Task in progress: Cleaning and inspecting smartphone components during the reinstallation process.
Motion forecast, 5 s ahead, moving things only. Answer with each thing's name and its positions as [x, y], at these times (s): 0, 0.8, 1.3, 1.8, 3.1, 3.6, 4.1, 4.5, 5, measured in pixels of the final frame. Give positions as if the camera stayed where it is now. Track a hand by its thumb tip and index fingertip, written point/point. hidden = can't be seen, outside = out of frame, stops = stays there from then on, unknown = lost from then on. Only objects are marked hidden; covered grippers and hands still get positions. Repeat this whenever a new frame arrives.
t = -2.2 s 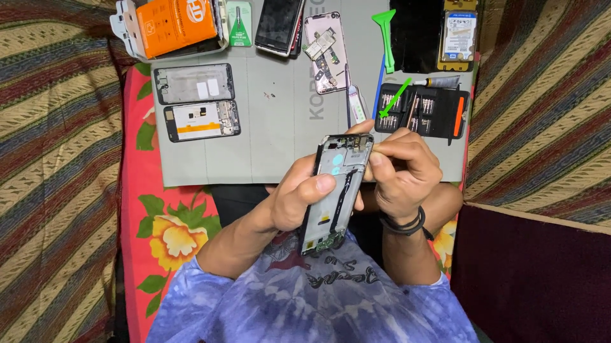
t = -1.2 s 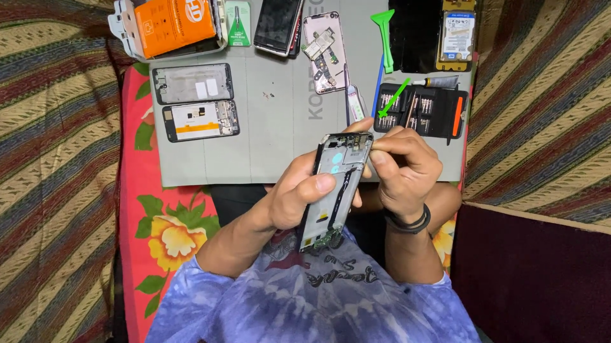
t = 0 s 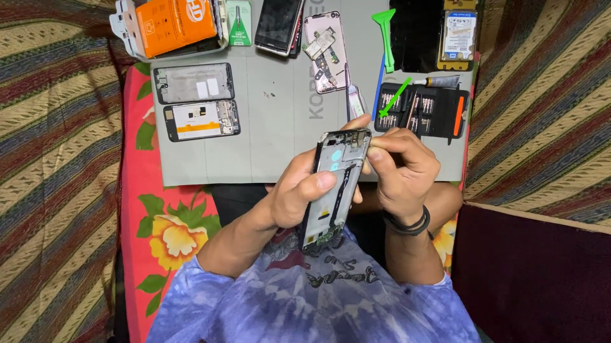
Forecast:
left hand: [332, 179]/[369, 154] [335, 183]/[370, 140] [336, 183]/[367, 139] [335, 181]/[369, 148] [343, 178]/[354, 110] [337, 172]/[361, 114] [313, 158]/[357, 134] [313, 154]/[361, 157] [315, 167]/[354, 130]
right hand: [371, 147]/[372, 142] [377, 146]/[374, 142] [374, 147]/[372, 145] [376, 145]/[372, 141] [390, 143]/[392, 137] [381, 144]/[383, 139] [382, 148]/[391, 146] [375, 145]/[381, 144] [372, 147]/[374, 148]

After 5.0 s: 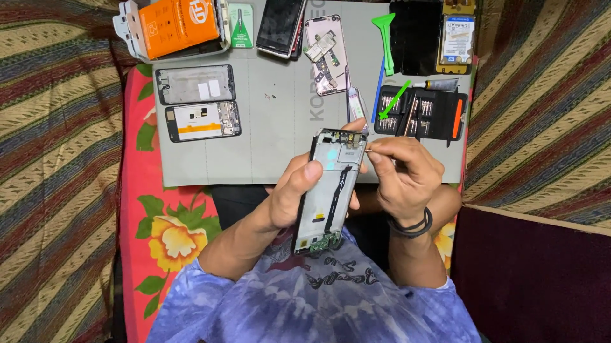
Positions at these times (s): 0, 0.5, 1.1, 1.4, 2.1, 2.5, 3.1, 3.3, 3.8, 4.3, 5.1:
opened smartphone frame with black flex cable: [329, 191] [324, 191] [286, 146] [285, 149] [286, 152] [285, 153] [304, 158] [319, 162] [325, 168] [323, 173] [325, 175]
thin blue-handled paintbrush: [348, 105] [348, 105] [348, 105] [348, 105] [348, 105] [348, 105] [359, 93] [390, 105] [412, 160] [420, 150] [434, 143]
small thin scraping blade: [368, 150] [362, 158] [359, 103] hidden hidden hidden hidden hidden hidden hidden hidden
left hand: [316, 167]/[354, 131] [315, 151]/[356, 161] [275, 120]/[290, 124] [275, 125]/[289, 130] [278, 127]/[290, 130] [279, 128]/[291, 131] [299, 129]/[317, 128] [312, 137]/[326, 106] [331, 155]/[333, 109] [332, 161]/[333, 113] [333, 166]/[337, 117]
right hand: [372, 148]/[374, 149] [366, 153]/[367, 154] [362, 105]/[366, 101] [367, 90]/[372, 89] [375, 58]/[375, 55] [371, 67]/[371, 61] [358, 104]/[366, 107] [397, 101]/[394, 101] [376, 148]/[373, 144] [384, 138]/[378, 138] [389, 133]/[380, 136]

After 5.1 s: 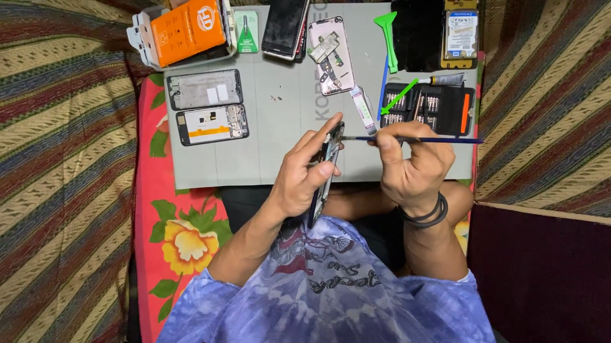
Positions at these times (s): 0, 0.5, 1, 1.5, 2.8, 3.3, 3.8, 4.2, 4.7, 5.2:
thin blue-handled paintbrush: [412, 139] [416, 132] [404, 144] [403, 158] [445, 151] [450, 157] [452, 161] [451, 161] [449, 157] [445, 157]
left hand: [334, 166]/[337, 117] [331, 165]/[335, 116] [331, 164]/[334, 114] [328, 161]/[330, 114] [283, 132]/[340, 139] [283, 132]/[342, 143] [283, 135]/[343, 141] [286, 136]/[343, 141] [285, 136]/[343, 142] [283, 131]/[347, 141]
right hand: [389, 132]/[380, 135] [390, 130]/[381, 134] [382, 134]/[377, 136] [374, 144]/[371, 142] [439, 143]/[421, 146] [445, 152]/[428, 152] [444, 154]/[427, 156] [444, 154]/[428, 156] [441, 149]/[425, 150] [437, 150]/[420, 153]

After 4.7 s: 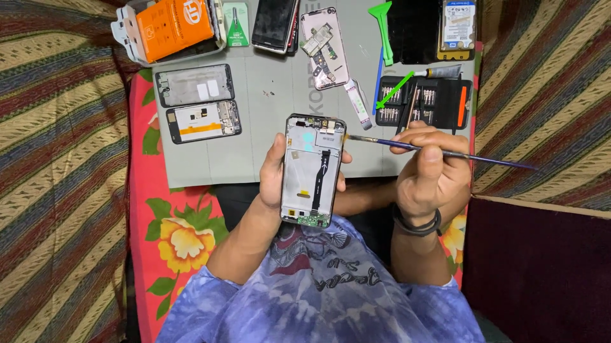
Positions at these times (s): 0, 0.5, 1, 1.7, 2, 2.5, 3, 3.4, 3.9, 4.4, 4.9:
thin blue-handled paintbrush: [442, 152] [438, 153] [439, 150] [438, 148] [443, 147] [457, 146] [448, 157] [449, 163] [447, 160] [432, 154] [418, 143]
right hand: [435, 145]/[418, 146] [430, 146]/[414, 149] [433, 144]/[414, 144] [404, 142]/[390, 143] [410, 142]/[396, 143] [429, 147]/[412, 153] [417, 151]/[403, 152] [414, 153]/[400, 154] [412, 153]/[398, 156] [408, 144]/[395, 144] [404, 135]/[386, 137]

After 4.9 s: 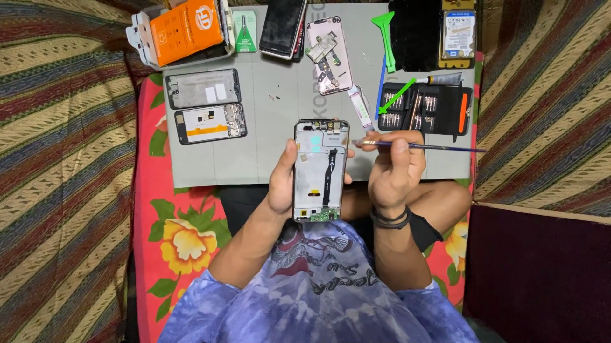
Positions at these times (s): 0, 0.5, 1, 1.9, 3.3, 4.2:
opened smartphone frame with black flex cable: [320, 171] [320, 172] [319, 171] [309, 175] [315, 224] [309, 205]
thin blue-handled paintbrush: [418, 147] [414, 148] [417, 146] [420, 176] [391, 244] [362, 215]
left hand: [286, 139]/[337, 141] [284, 135]/[343, 146] [285, 137]/[338, 143] [274, 141]/[327, 142] [320, 222]/[327, 176] [283, 181]/[328, 174]
right hand: [404, 139]/[387, 141] [403, 142]/[383, 140] [399, 139]/[382, 143] [392, 167]/[378, 168] [357, 214]/[350, 207] [335, 205]/[349, 183]

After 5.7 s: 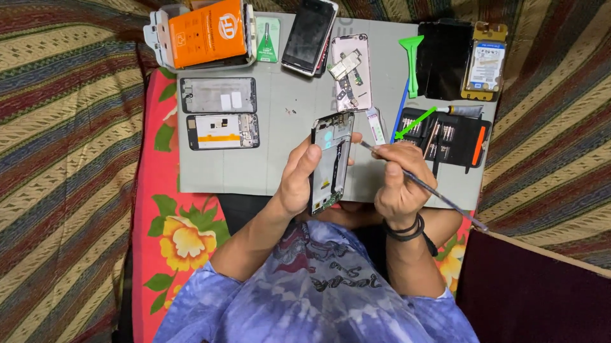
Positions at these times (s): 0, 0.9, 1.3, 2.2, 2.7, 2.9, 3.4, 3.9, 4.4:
opened smartphone frame with black flex cable: [331, 162] [340, 169] [345, 167] [341, 155] [337, 150] [323, 143] [319, 143] [323, 147] [331, 154]
thin blue-handled paintbrush: [422, 185] [433, 190] [423, 193] [426, 205] [414, 202] [412, 200] [418, 208] [411, 205] [415, 194]
left hand: [315, 142]/[346, 131] [326, 151]/[356, 136] [330, 147]/[360, 133] [330, 139]/[354, 120] [331, 141]/[343, 105] [301, 137]/[328, 106] [286, 135]/[326, 109] [298, 151]/[327, 112] [317, 173]/[330, 112]
right hand: [392, 161]/[377, 152] [399, 172]/[379, 171] [401, 177]/[381, 175] [393, 181]/[376, 180] [382, 175]/[368, 174] [384, 172]/[371, 169] [389, 183]/[372, 176] [380, 184]/[364, 180] [383, 179]/[365, 178]

